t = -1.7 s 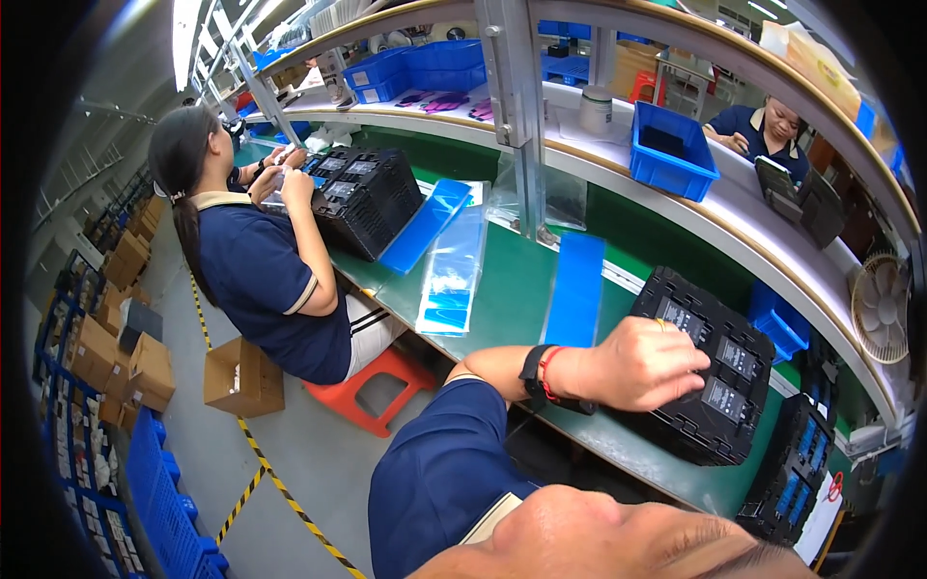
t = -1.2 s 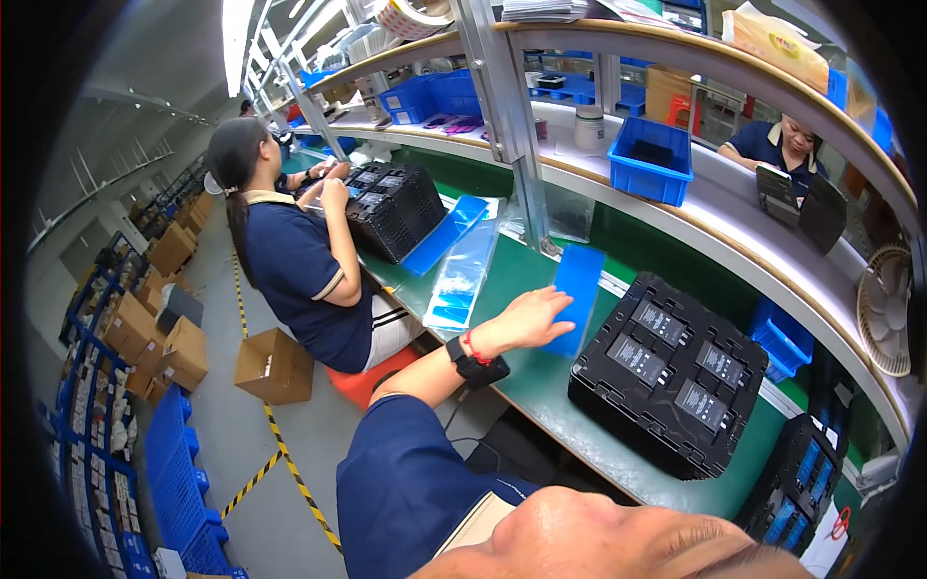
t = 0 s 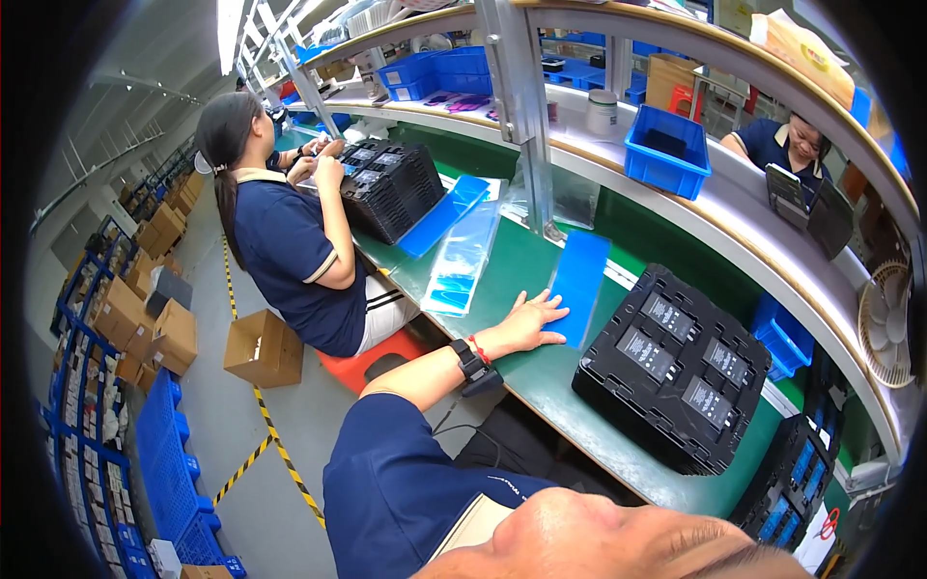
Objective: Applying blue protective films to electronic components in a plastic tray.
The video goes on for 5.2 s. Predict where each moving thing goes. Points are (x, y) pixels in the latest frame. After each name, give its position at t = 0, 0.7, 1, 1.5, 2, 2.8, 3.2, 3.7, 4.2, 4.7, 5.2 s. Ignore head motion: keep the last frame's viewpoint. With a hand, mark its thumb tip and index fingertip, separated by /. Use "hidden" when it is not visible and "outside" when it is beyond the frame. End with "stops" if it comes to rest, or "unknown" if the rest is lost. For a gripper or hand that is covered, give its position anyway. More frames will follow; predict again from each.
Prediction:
clear backing sheet with blue films: (579, 287) (582, 288) (571, 284) (666, 302) (659, 315) (674, 259) (633, 213) (649, 230) (658, 233) (656, 234) (661, 241)
small blue protective film: hidden hidden hidden hidden hidden hidden (689, 331) (734, 368) (728, 367) stops
left hand: (562, 345)/(567, 310) (566, 322)/(567, 308) (571, 243)/(570, 233) (667, 306)/(660, 291) (668, 309)/(659, 295) (669, 264)/(684, 233) (624, 213)/(632, 185) (629, 229)/(636, 195) (634, 234)/(641, 203) (632, 233)/(639, 203) (639, 241)/(648, 206)
right hand: (641, 552)/(636, 556) (639, 541)/(635, 548) (643, 541)/(653, 535) (709, 378)/(726, 324) (695, 322)/(703, 313) (697, 326)/(700, 316) (728, 350)/(738, 346) (751, 367)/(754, 373) (744, 365)/(749, 371) (744, 365)/(749, 371) (737, 371)/(746, 371)

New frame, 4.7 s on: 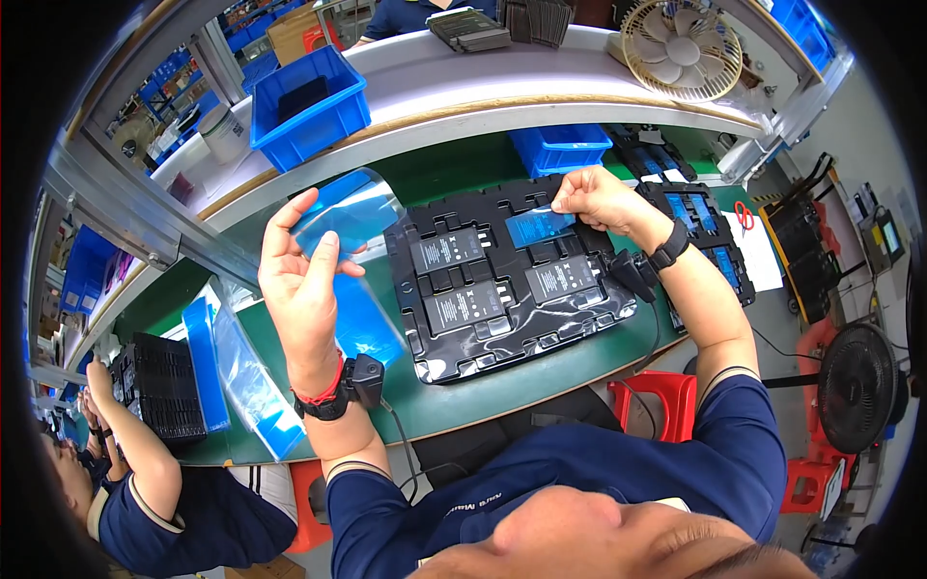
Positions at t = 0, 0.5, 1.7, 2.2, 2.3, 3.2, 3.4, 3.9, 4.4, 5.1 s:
clear backing sheet with blue films: (352, 213) (364, 214) (375, 201) (397, 242) (400, 247) (411, 240) (438, 239) (432, 252) (274, 223) (290, 215)
small blue protective film: hidden hidden (590, 258) (566, 278) (566, 277) (544, 290) stops
left hand: (332, 233)/(311, 193) (345, 231)/(322, 187) (376, 246)/(380, 225) (377, 247)/(377, 214) (378, 248)/(378, 215) (401, 250)/(370, 181) (427, 258)/(399, 187) (410, 246)/(404, 252) (263, 239)/(244, 210) (284, 235)/(262, 198)
right hand: (552, 207)/(562, 207) (550, 215)/(558, 206) (596, 235)/(604, 240) (576, 259)/(581, 259) (576, 260)/(581, 260) (561, 258)/(569, 219) (499, 258)/(493, 203) (483, 227)/(486, 221) (461, 215)/(475, 217) (461, 226)/(474, 225)

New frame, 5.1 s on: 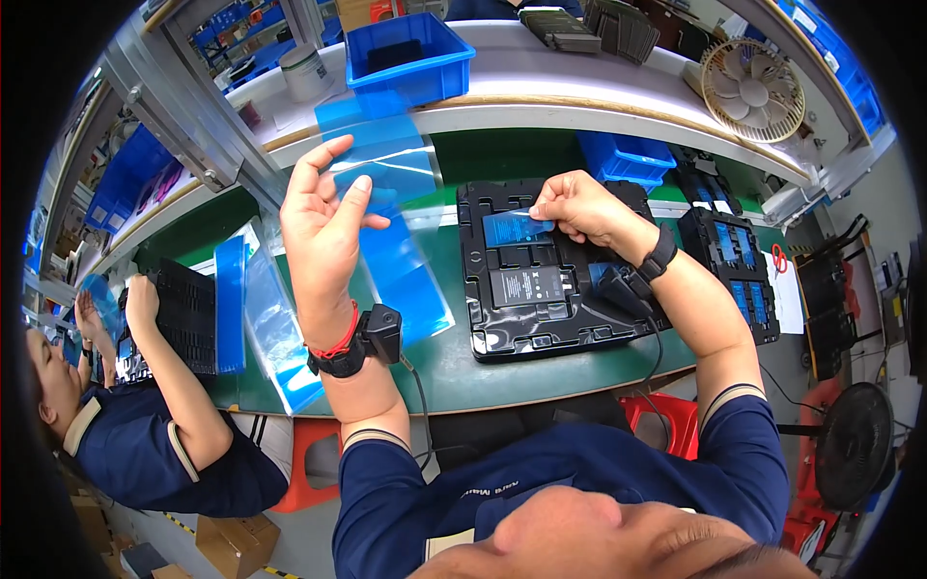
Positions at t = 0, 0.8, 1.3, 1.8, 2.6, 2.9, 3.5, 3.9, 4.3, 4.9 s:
black plastic tray of four batteries: (559, 265) (559, 265) (559, 265) (559, 265) (559, 265) (559, 265) (559, 265) (560, 259) (582, 250) (749, 276)
clear backing sheet with blue films: (377, 159) (469, 215) (434, 211) (381, 166) (392, 166) stops
small blue protective film: (610, 226) (610, 226) (610, 226) (610, 226) (610, 226) (610, 226) (610, 226) (613, 226) (642, 219) (753, 248)
small blue protective film: (598, 274) (598, 274) (598, 274) (598, 274) (598, 274) (598, 274) (598, 274) (642, 280) (683, 288) (783, 301)
small blue protective film: (517, 227) (516, 230) (516, 230) (516, 230) (516, 230) (516, 230) (516, 230) (523, 228) (557, 230) (737, 255)
small blue protective film: hidden hidden (554, 169) (527, 282) (526, 285) (526, 284) (531, 284) (531, 283) (553, 290) (761, 308)
left hand: (367, 177)/(349, 137) (447, 198)/(450, 193) (407, 184)/(418, 193) (358, 196)/(365, 174) (373, 196)/(380, 175) (375, 196)/(384, 175) (376, 197)/(382, 176) (364, 195)/(368, 175) (362, 197)/(367, 179) (363, 192)/(370, 172)
right hand: (530, 212)/(542, 213) (509, 215)/(514, 166) (593, 188)/(599, 191) (548, 262)/(556, 263) (545, 269)/(554, 270) (549, 269)/(558, 261) (651, 257)/(662, 240) (646, 254)/(658, 233) (680, 249)/(663, 239) (775, 333)/(774, 324)

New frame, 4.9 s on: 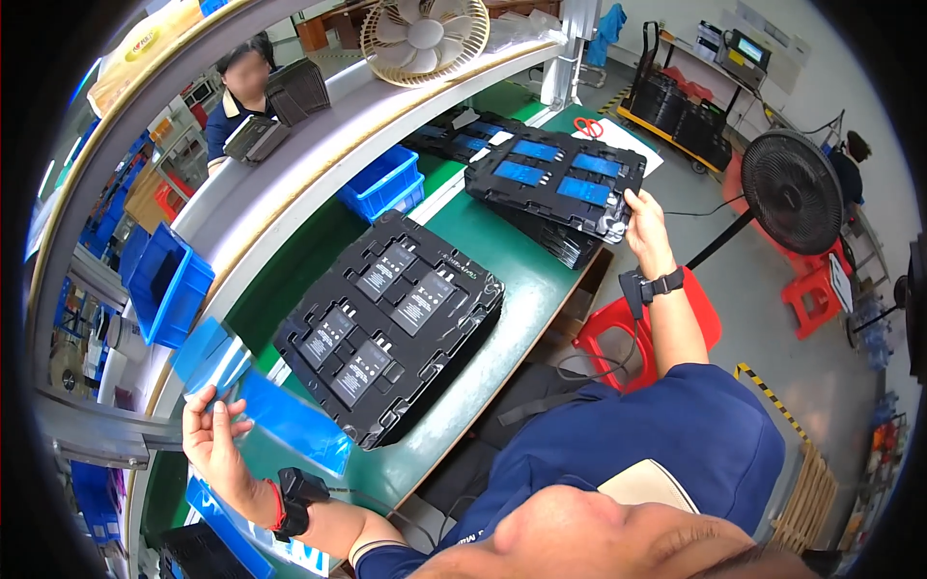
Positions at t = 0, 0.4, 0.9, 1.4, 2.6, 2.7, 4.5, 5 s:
clear backing sheet with blue films: (214, 365) (215, 367) (228, 361) (241, 354) (289, 363) (289, 363) (233, 373) (243, 376)
small blue protective film: (597, 165) (577, 180) stops
small blue protective film: (584, 190) (557, 198) stops
small blue protective film: hidden hidden hidden hidden (277, 347) (276, 347) (389, 270) (385, 272)
right hand: (624, 190)/(617, 184) (589, 211)/(619, 200) (597, 212)/(619, 197) (351, 135)/(344, 127) (297, 322)/(284, 314) (296, 322)/(283, 313) (395, 246)/(402, 243) (388, 235)/(386, 213)

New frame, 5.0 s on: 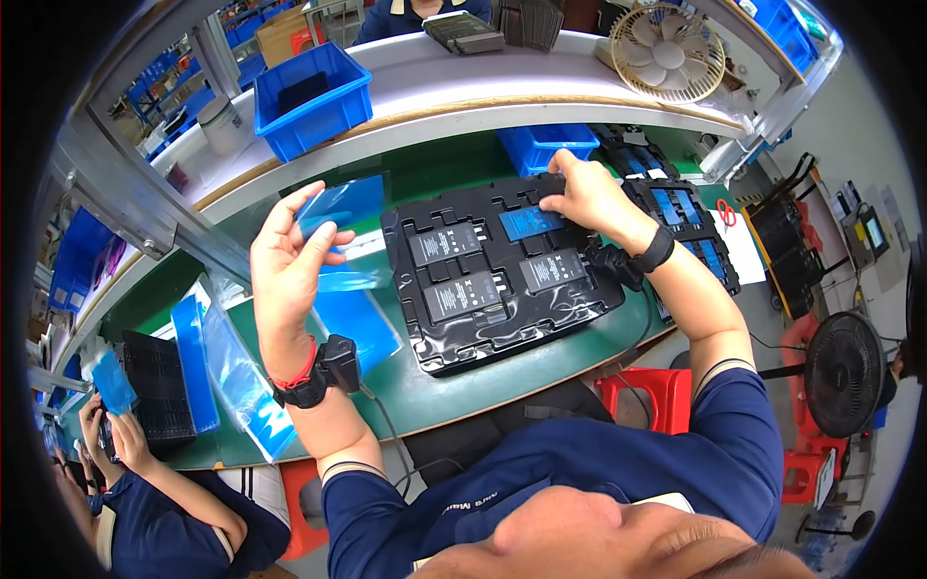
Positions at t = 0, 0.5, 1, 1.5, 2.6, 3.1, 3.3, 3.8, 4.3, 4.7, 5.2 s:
clear backing sheet with blue films: (345, 224) (414, 233) (431, 243) (430, 255) (416, 268) (417, 268) (417, 268) (417, 267) (478, 307) (624, 311) (678, 361)
small blue protective film: (343, 203) (411, 216) (433, 230) (446, 230) (553, 267) stops
left hand: (334, 223)/(314, 176) (400, 237)/(357, 164) (421, 262)/(406, 174) (416, 243)/(444, 261) (415, 247)/(422, 231) unknown
right hand: (547, 193)/(557, 173) (479, 240)/(474, 210) (467, 235)/(461, 228) (485, 250)/(478, 233) (572, 249)/(581, 250) (571, 252)/(581, 252) (571, 252)/(579, 252) (568, 259)/(577, 261) (509, 386)/(490, 291) (650, 299)/(648, 294) (667, 380)/(663, 380)

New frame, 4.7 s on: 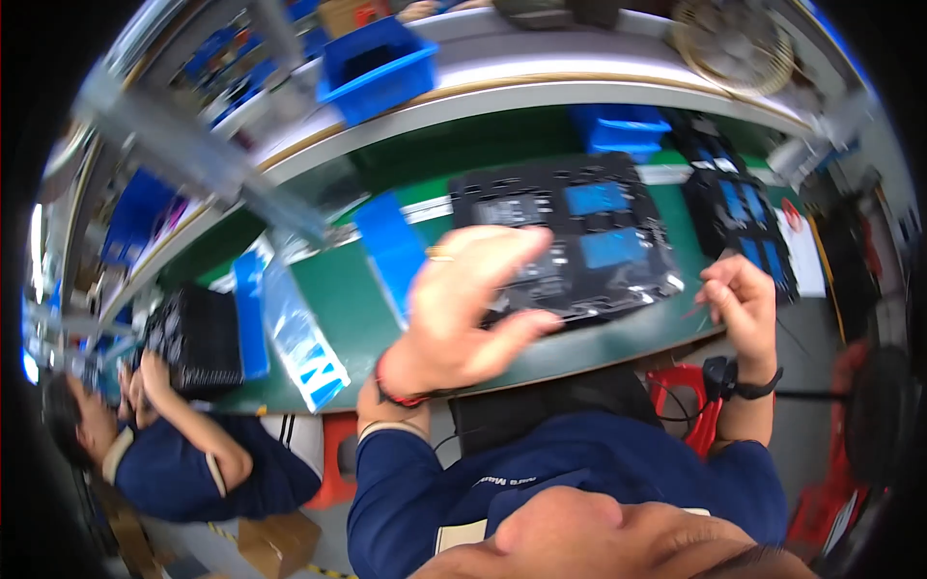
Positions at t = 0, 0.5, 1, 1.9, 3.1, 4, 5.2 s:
clear backing sheet with blue films: (681, 297) (730, 363) hidden hidden hidden hidden hidden
clear backing sheet with blue films: (395, 258) (395, 258) (395, 258) (400, 257) (491, 235) (382, 158) (363, 158)
small blue protective film: hidden hidden hidden hidden hidden (520, 188) (512, 210)
left hand: (552, 320)/(543, 241) (375, 239)/(369, 220) (404, 338)/(390, 293) (387, 298)/(380, 290) (499, 234)/(482, 240) (361, 175)/(343, 146) (351, 183)/(334, 146)
right hand: (707, 287)/(706, 282) (716, 382)/(713, 381) (682, 341)/(676, 343) (675, 352)/(673, 355) (527, 234)/(527, 213) (548, 181)/(554, 176) (512, 195)/(524, 196)

